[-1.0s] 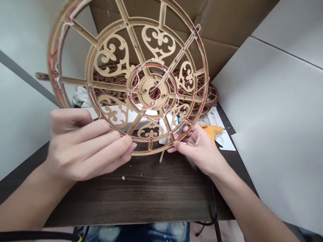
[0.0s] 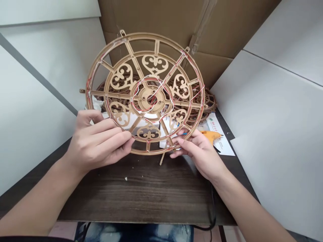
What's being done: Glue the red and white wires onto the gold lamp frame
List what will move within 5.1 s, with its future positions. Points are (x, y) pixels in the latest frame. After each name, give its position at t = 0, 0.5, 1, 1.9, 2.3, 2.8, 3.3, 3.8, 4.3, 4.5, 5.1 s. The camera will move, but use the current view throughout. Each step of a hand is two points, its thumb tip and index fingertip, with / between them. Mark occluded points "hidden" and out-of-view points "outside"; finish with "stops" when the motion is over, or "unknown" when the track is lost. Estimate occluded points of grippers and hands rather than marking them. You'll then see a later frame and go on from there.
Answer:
gold round lamp frame: (150, 98) (153, 99) (164, 90) (145, 97) (144, 93) (152, 98) (148, 96) (148, 92) (149, 92) (147, 92) (157, 89)
red and white wires: (195, 95) (198, 95) (212, 93) (184, 103) (184, 101) (189, 113) (182, 115) (181, 116) (175, 119) (173, 118) (181, 120)
left hand: (129, 139)/(127, 140) (130, 135)/(129, 136) (133, 154)/(132, 150) (150, 142)/(160, 143) (139, 133)/(150, 129) (140, 137)/(150, 132) (125, 145)/(150, 125) (147, 138)/(156, 121) (134, 145)/(151, 124) (139, 181)/(160, 139) (145, 141)/(152, 123)
right hand: (178, 138)/(179, 134) (177, 139)/(186, 139) (181, 135)/(191, 137) (164, 141)/(170, 142) (173, 136)/(169, 137) (176, 133)/(172, 134) (169, 141)/(165, 141) (178, 133)/(171, 136) (171, 138)/(168, 143) (174, 136)/(170, 142) (159, 153)/(155, 152)

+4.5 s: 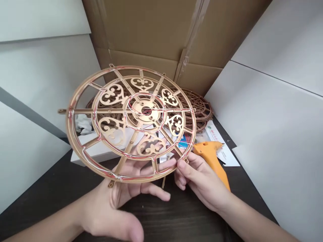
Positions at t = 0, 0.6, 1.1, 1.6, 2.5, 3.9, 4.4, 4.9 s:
gold round lamp frame: (145, 113) (156, 107) (149, 112) (152, 111) (157, 112) (139, 108) (136, 102) (137, 100)
red and white wires: (176, 140) (184, 139) (170, 150) (164, 161) (160, 162) (159, 160) (154, 163) (154, 162)
left hand: (144, 239)/(165, 171) (146, 168)/(152, 145) (139, 172)/(151, 138) (151, 175)/(152, 136) (155, 177)/(149, 133) (145, 160)/(153, 141) (143, 158)/(144, 128) (145, 156)/(153, 158)
right hand: (178, 160)/(175, 165) (164, 183)/(158, 178) (178, 157)/(173, 161) (176, 163)/(173, 169) (172, 168)/(171, 166) (167, 175)/(164, 183) (163, 193)/(171, 195) (209, 165)/(222, 158)

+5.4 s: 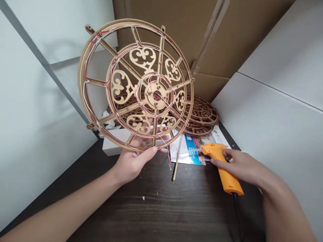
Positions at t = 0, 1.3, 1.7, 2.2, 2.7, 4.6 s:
gold round lamp frame: (155, 94) (154, 100) (156, 101) stops
orange hot glue gun: (221, 160) (204, 157) (198, 158) (197, 161) hidden (207, 165)
left hand: (161, 146)/(170, 148) (159, 144)/(167, 132) (159, 146)/(168, 137) stops
right hand: (211, 158)/(221, 162) (210, 171)/(193, 157) (202, 175)/(186, 168) (187, 175)/(192, 181) unknown

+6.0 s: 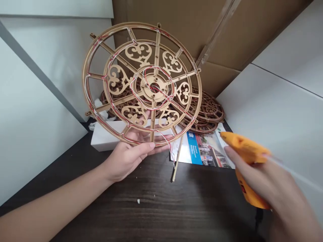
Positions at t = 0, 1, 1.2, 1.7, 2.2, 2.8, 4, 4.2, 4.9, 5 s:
gold round lamp frame: (153, 87) (159, 95) (161, 98) (167, 104) (166, 110) (166, 109) (162, 111) (163, 111) (171, 113) (169, 112)
red and white wires: (171, 147) (166, 149) (169, 150) (169, 156) (169, 157) (168, 157) (171, 155) stops
left hand: (159, 142)/(167, 136) (166, 151)/(167, 119) (166, 155)/(170, 122) (170, 161)/(176, 133) (170, 166)/(174, 129) (170, 169)/(175, 132) (169, 152)/(171, 128) (170, 155)/(173, 132) (170, 165)/(172, 129) (170, 159)/(172, 130)

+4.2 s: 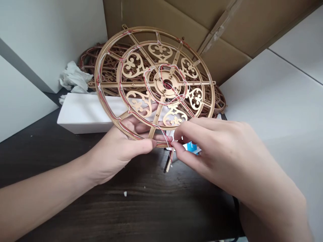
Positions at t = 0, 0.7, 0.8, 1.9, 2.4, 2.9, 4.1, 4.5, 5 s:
gold round lamp frame: (166, 85) (177, 89) (174, 87) (176, 89) (174, 91) (175, 95) (183, 99) (183, 102) (178, 93)
red and white wires: (169, 145) (170, 149) (170, 146) (173, 149) (172, 149) (173, 151) (174, 155) (173, 155) (173, 148)
left hand: (169, 146)/(177, 116) (168, 157)/(175, 113) (168, 150)/(174, 114) (170, 145)/(178, 127) (167, 143)/(178, 126) (172, 150)/(177, 120) (172, 158)/(180, 122) (170, 149)/(181, 127) (158, 136)/(168, 113)
right hand: (178, 140)/(184, 144) (180, 143)/(187, 150) (177, 141)/(185, 144) (189, 145)/(184, 147) (187, 145)/(181, 147) (181, 146)/(190, 152) (189, 154)/(189, 161) (191, 156)/(179, 160) (198, 164)/(190, 153)

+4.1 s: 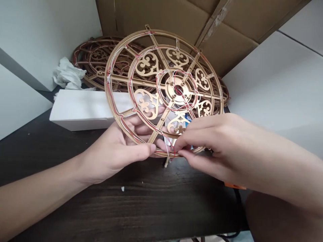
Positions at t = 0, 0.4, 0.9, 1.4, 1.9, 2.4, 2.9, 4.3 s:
gold round lamp frame: (177, 90) (177, 93) (172, 83) (163, 79) (157, 70) (159, 78) (157, 78) (150, 67)
red and white wires: (171, 151) (169, 150) (167, 143) (163, 138) (161, 135) (162, 137) (161, 136) (153, 135)
left hand: (166, 153)/(174, 116) (164, 144)/(175, 121) (151, 131)/(162, 106) (147, 127)/(157, 98) (141, 124)/(153, 98) (144, 127)/(151, 91) (145, 126)/(156, 102) (156, 128)/(154, 88)
right hand: (186, 149)/(187, 156) (188, 151)/(176, 155) (193, 159)/(186, 148) (187, 144)/(178, 144) (188, 140)/(179, 137) (184, 142)/(180, 142) (186, 139)/(181, 141) (172, 140)/(170, 138)

